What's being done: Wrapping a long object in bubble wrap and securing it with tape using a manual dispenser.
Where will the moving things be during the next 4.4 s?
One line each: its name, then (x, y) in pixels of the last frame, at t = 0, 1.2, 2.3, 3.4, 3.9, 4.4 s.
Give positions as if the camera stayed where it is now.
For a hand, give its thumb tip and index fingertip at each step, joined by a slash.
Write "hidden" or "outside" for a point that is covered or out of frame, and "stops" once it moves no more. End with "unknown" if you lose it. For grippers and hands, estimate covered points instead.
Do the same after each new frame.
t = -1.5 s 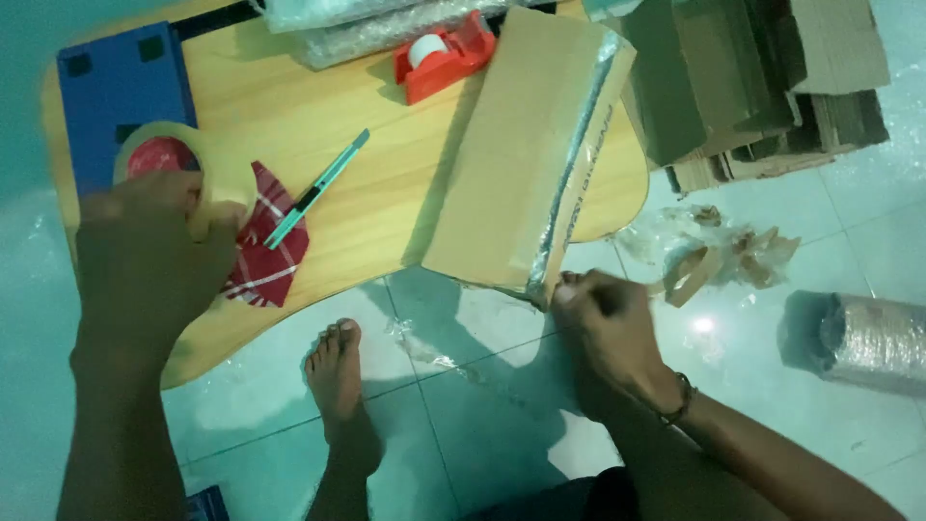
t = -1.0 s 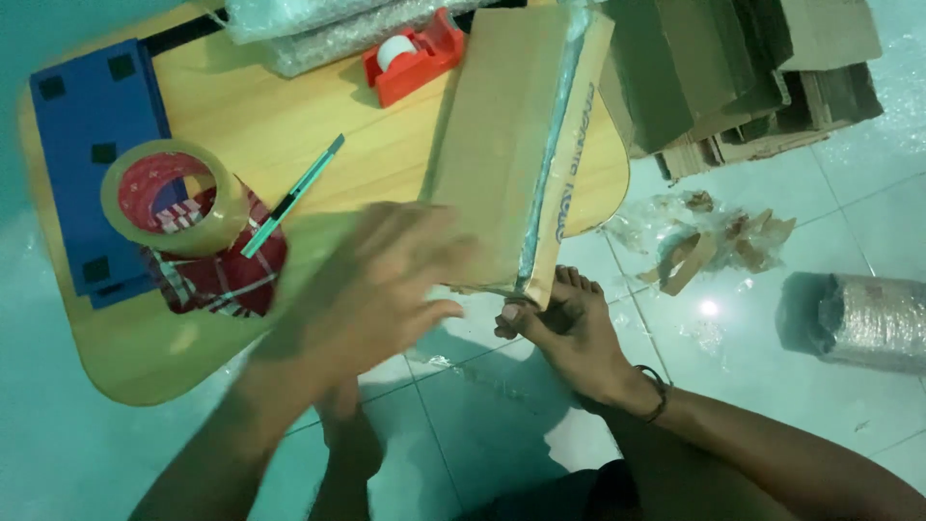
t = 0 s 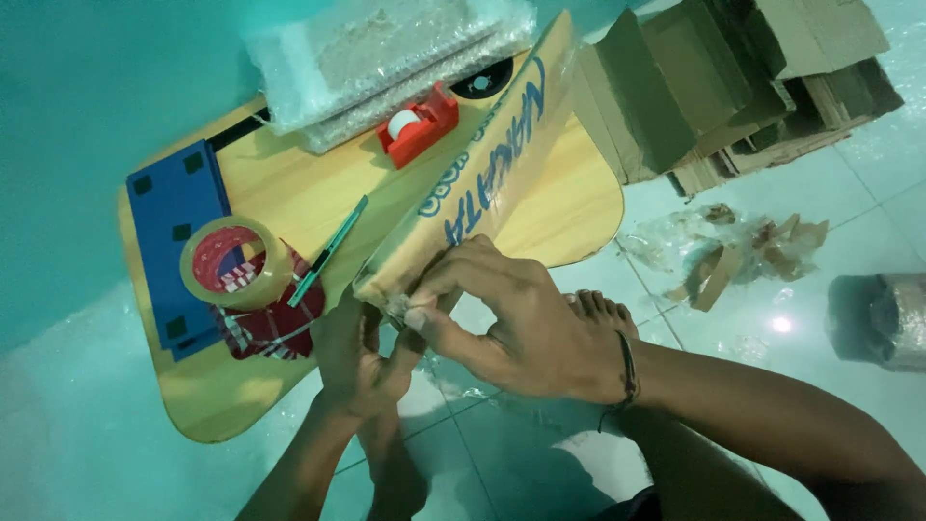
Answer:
long cardboard-wrapped package: (477, 181) (466, 184) (459, 220) (338, 285) (327, 274) (338, 277)
strip of brown used tape: (449, 268) (428, 279) (549, 170) (780, 235) (511, 344) (480, 368)
left hand: (425, 325)/(399, 293) (410, 296)/(412, 298) (372, 313)/(380, 324) (210, 363)/(218, 396) (204, 361)/(225, 332) (221, 363)/(236, 339)
right hand: (418, 319)/(412, 304) (447, 285)/(448, 277) (620, 136)/(620, 138) (565, 340)/(571, 302) (581, 341)/(569, 298) (474, 352)/(486, 350)

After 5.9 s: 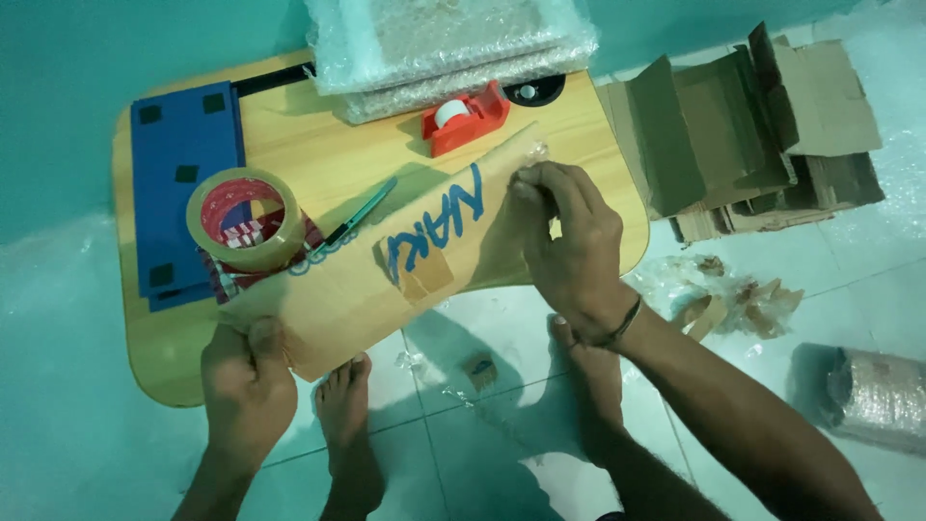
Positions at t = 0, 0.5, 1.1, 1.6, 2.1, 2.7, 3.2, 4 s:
long cardboard-wrapped package: (398, 258) (486, 205) (437, 222) (430, 221) (435, 233) (436, 236) (428, 235) (459, 237)
strip of clear used tape: (532, 153) (538, 146) (543, 138) (540, 131) (554, 139) (572, 148) (529, 186) (484, 246)
left hand: (272, 321)/(275, 314) (374, 317)/(378, 321) (308, 266)/(332, 266) (314, 266)/(340, 268) (315, 277)/(331, 294) (318, 285)/(318, 267) (310, 294)/(308, 280) (346, 303)/(353, 311)
right hand: (522, 190)/(524, 172) (360, 377)/(351, 361) (558, 368)/(560, 317) (500, 359)/(537, 322) (573, 130)/(577, 101) (587, 153)/(583, 139) (524, 211)/(536, 185) (448, 322)/(443, 316)

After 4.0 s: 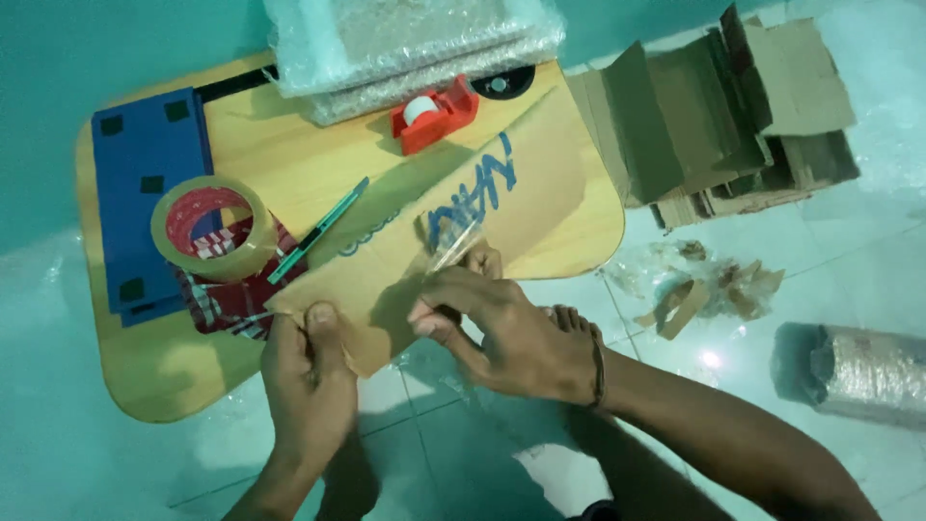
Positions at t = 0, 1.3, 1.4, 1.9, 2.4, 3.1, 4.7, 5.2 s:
long cardboard-wrapped package: (434, 239) (394, 194) (381, 204) (383, 199) (384, 198) (375, 203) (411, 200) (407, 199)
strip of clear used tape: (451, 249) (369, 515) (445, 456) (484, 380) (460, 372) hidden hidden hidden
pile of tape scraps: (697, 287) (697, 287) (697, 287) (697, 287) (697, 287) (697, 287) (723, 292) (706, 295)
left hand: (320, 311)/(329, 318) (355, 259)/(316, 233) (344, 261)/(315, 238) (333, 258)/(307, 233) (340, 259)/(311, 231) (328, 260)/(301, 233) (355, 257)/(336, 223) (356, 255)/(331, 220)
right hand: (417, 328)/(414, 322) (547, 354)/(533, 319) (546, 376)/(542, 311) (542, 373)/(548, 310) (486, 368)/(484, 341) (480, 361)/(480, 371) (669, 292)/(669, 291) (686, 284)/(693, 259)

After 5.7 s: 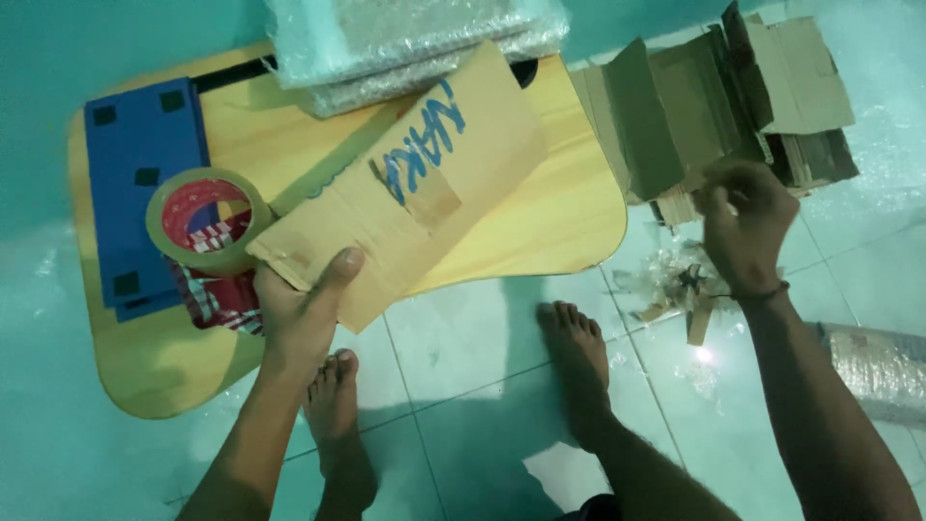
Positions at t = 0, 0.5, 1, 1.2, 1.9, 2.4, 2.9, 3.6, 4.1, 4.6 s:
long cardboard-wrapped package: (405, 188) (459, 250) (489, 228) (480, 225) (476, 204) (481, 203) (480, 199) (481, 198) stops
left hand: (358, 253)/(323, 215) (405, 325)/(411, 300) (384, 313)/(424, 276) (430, 379)/(443, 267) (427, 267)/(428, 238) (470, 252)/(462, 219) (463, 248)/(473, 219) stops
right hand: (715, 185)/(705, 179) (566, 170)/(560, 133) (584, 195)/(600, 147) (536, 263)/(535, 199) (526, 230)/(518, 186) (503, 234)/(496, 191) (507, 232)/(506, 204) (588, 203)/(579, 154) (607, 194)/(612, 142) (608, 203)/(591, 180)

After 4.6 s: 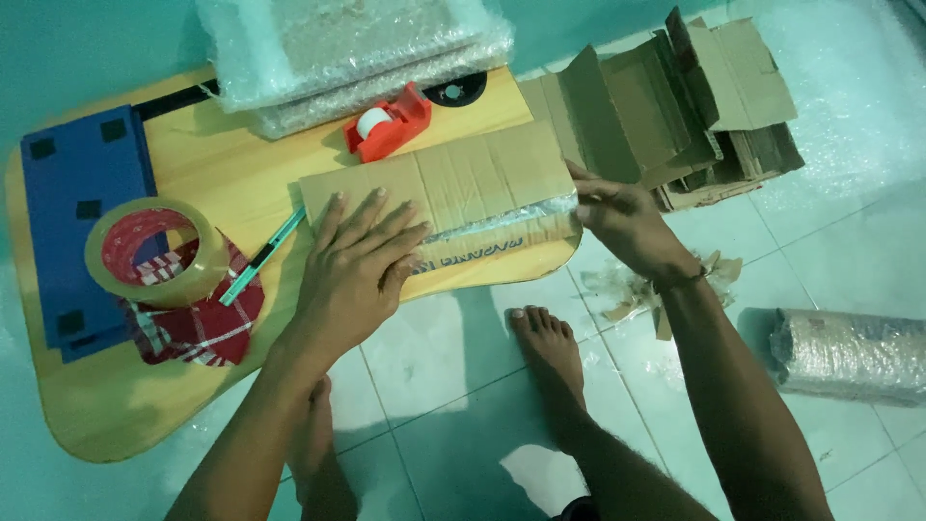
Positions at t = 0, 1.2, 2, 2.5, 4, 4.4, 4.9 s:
long cardboard-wrapped package: (441, 203) (444, 204) (470, 193) (471, 194) (465, 179) stops
left hand: (419, 256)/(433, 228) (420, 256)/(434, 228) (404, 278)/(397, 254) (339, 293)/(353, 270) outside/(71, 511) outside unknown
right hand: (560, 206)/(544, 184) (504, 245)/(518, 193) (465, 275)/(489, 227) (468, 255)/(492, 233) (93, 507)/(97, 461) (110, 483)/(148, 429) (162, 455)/(200, 424)

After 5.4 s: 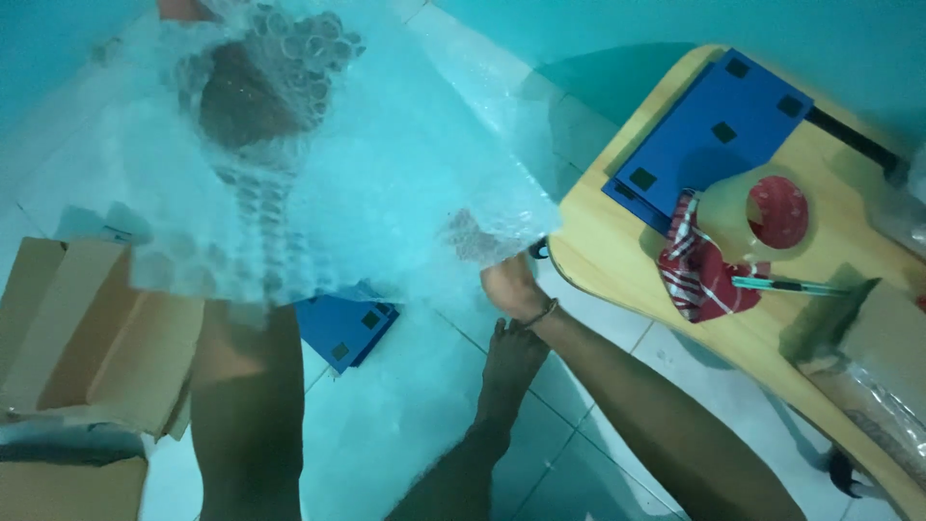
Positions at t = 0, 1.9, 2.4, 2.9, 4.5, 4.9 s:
long cardboard-wrapped package: (875, 376) (875, 376) (875, 376) (805, 370) outside (764, 395)
sheet of bubble wrap: (340, 159) outside outside outside outside outside
left hand: (60, 102)/(116, 86) outside outside outside outside outside
right hand: (476, 253)/(473, 261) outside outside outside outside outside

